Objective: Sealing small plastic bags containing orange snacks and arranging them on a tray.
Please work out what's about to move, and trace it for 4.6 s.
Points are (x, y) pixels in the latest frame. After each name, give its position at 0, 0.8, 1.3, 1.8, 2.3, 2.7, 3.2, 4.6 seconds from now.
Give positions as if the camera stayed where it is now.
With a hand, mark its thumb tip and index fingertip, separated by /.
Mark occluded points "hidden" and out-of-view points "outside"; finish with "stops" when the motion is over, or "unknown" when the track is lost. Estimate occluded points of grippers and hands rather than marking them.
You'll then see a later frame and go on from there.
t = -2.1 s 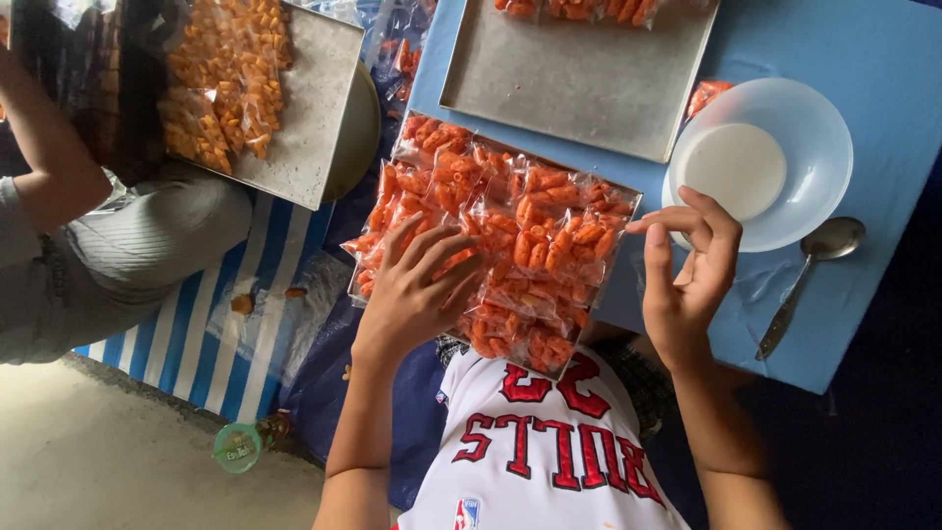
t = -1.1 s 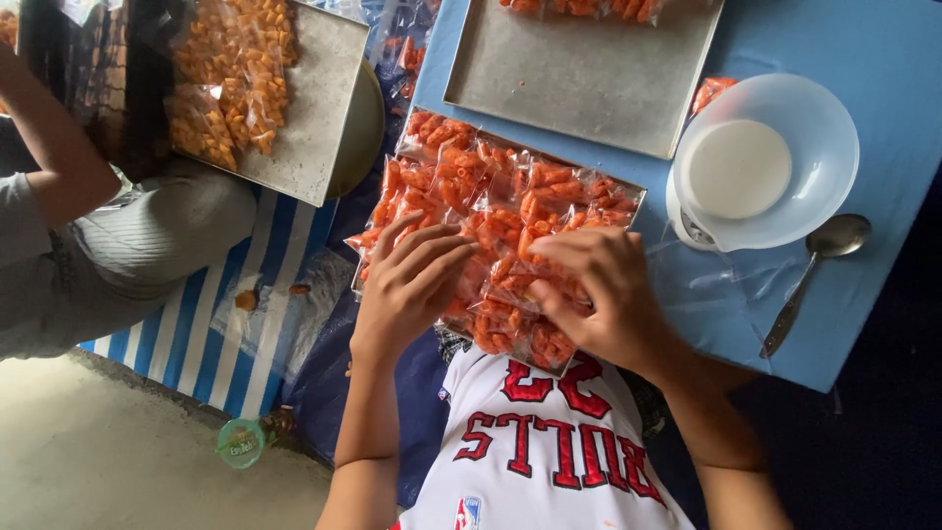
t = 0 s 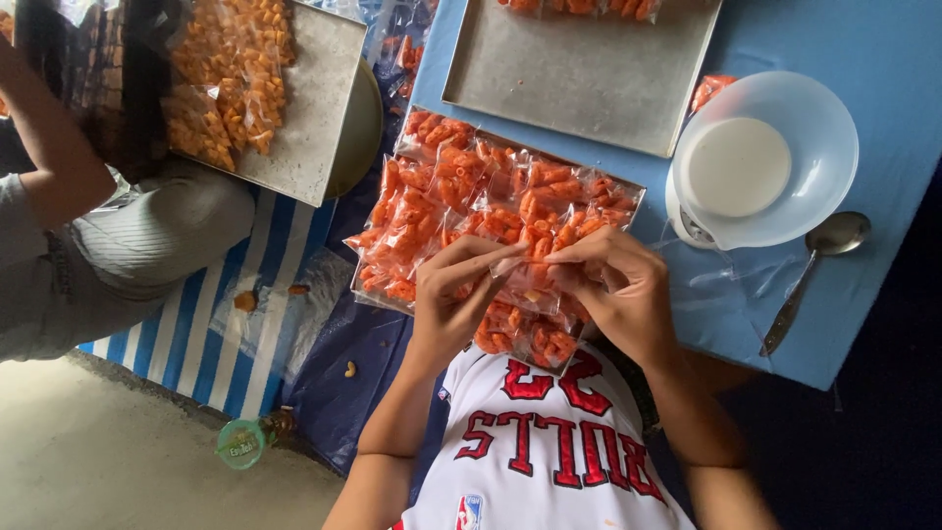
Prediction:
small clear bag of orange snacks: (527, 280) (527, 283) (539, 291) (539, 297) (557, 306) (588, 349) (597, 355) (564, 334)
left hand: (515, 263)/(527, 246) (496, 265)/(508, 260) (532, 287)/(523, 255) (535, 287)/(531, 256) (554, 298)/(562, 286) (579, 341)/(586, 354) (576, 345)/(586, 357) (534, 322)/(546, 312)
right hand: (544, 265)/(546, 257) (558, 267)/(548, 272) (564, 285)/(555, 301) (542, 280)/(542, 257) (573, 298)/(571, 282) (620, 333)/(599, 280) (609, 362)/(592, 328) (569, 335)/(587, 318)

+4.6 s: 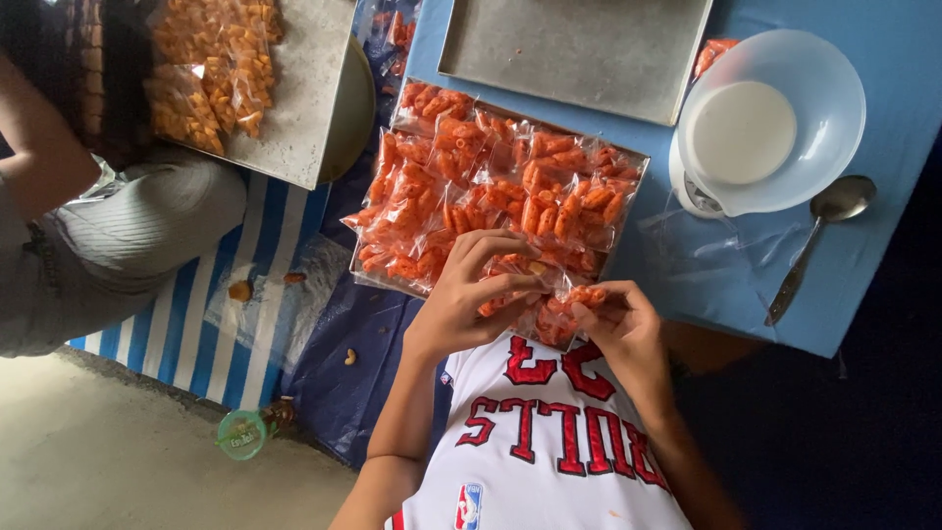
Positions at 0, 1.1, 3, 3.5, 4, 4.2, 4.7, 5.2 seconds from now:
small clear bag of orange snacks: (565, 311) (561, 308) (547, 292) (547, 292) (547, 292) (547, 292) hidden hidden
small clear bag of orange snacks: hidden hidden outside outside outside outside (560, 222) (581, 235)
left hand: (535, 299)/(548, 287) (526, 294)/(538, 285) (488, 271)/(487, 265) (489, 268)/(486, 263) (488, 268)/(486, 261) (491, 258)/(479, 233) (563, 253)/(558, 207) (575, 263)/(568, 234)
right hand: (570, 312)/(588, 295) (560, 298)/(603, 280) unknown

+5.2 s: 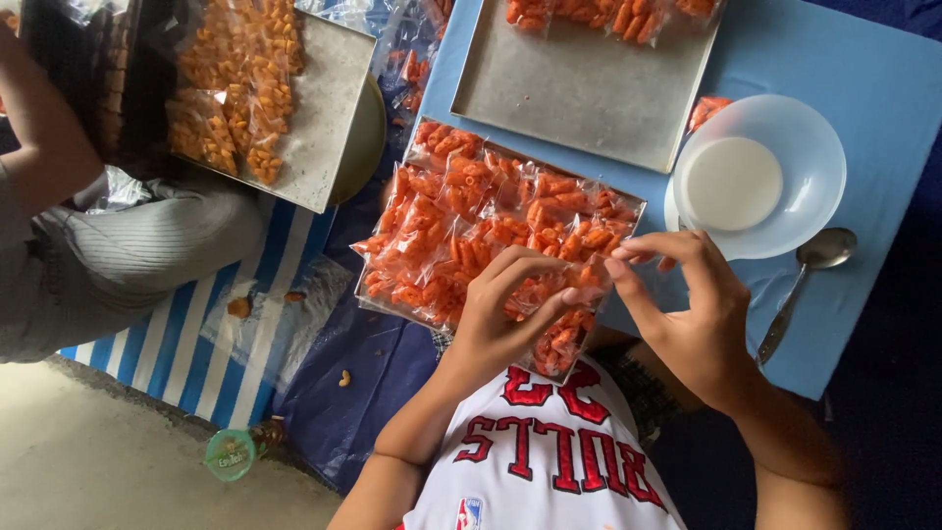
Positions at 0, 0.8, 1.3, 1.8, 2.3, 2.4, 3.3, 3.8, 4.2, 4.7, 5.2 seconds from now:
small clear bag of orange snacks: (592, 275) (594, 281) (590, 289) (590, 290) (592, 284) (592, 284) (590, 293) (586, 294) (590, 295) (584, 301) (577, 312)
left hand: (578, 296)/(573, 268) (572, 278)/(559, 285) (575, 279)/(571, 271) (564, 273)/(562, 268) (563, 270)/(563, 277) (566, 271)/(565, 278) (578, 285)/(581, 271) (562, 284)/(571, 285) (575, 295)/(575, 282) (574, 297)/(583, 286) (577, 307)/(578, 287)
right hand: (609, 261)/(627, 246) (617, 270)/(626, 233) (597, 276)/(591, 268) (612, 268)/(613, 267) (590, 300)/(588, 248) (589, 293)/(586, 255) (600, 284)/(598, 270) (602, 286)/(603, 290) (598, 286)/(602, 303) (593, 290)/(598, 274) (574, 289)/(581, 290)

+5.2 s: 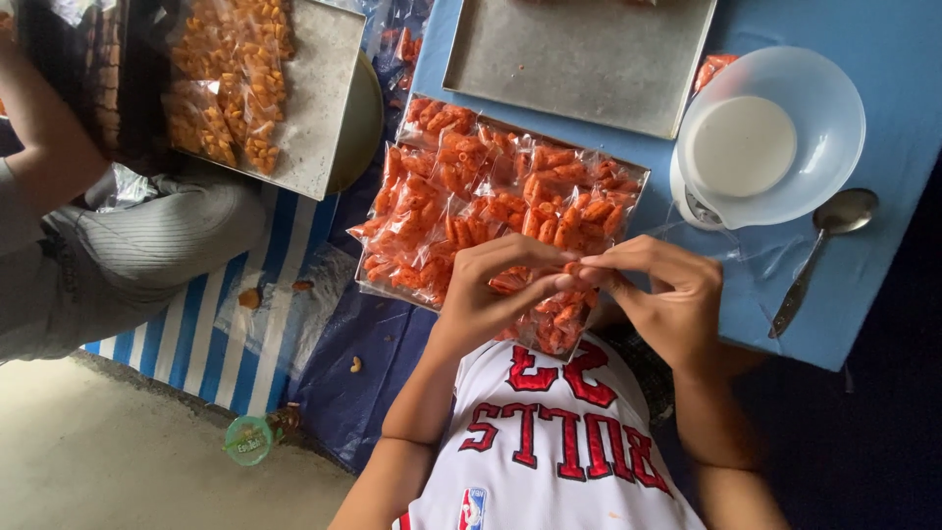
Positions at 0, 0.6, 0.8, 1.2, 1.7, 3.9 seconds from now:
small clear bag of orange snacks: (571, 284) (527, 263) (504, 261) (455, 246) stops
left hand: (574, 280)/(574, 259) (524, 252)/(520, 249) (506, 264)/(501, 240) (442, 245)/(437, 226) (457, 237)/(475, 238) (492, 256)/(491, 249)
right hand: (571, 263)/(579, 263) (537, 237)/(540, 233) (521, 239)/(513, 235) (523, 239)/(528, 152) (656, 219)/(668, 157) unknown

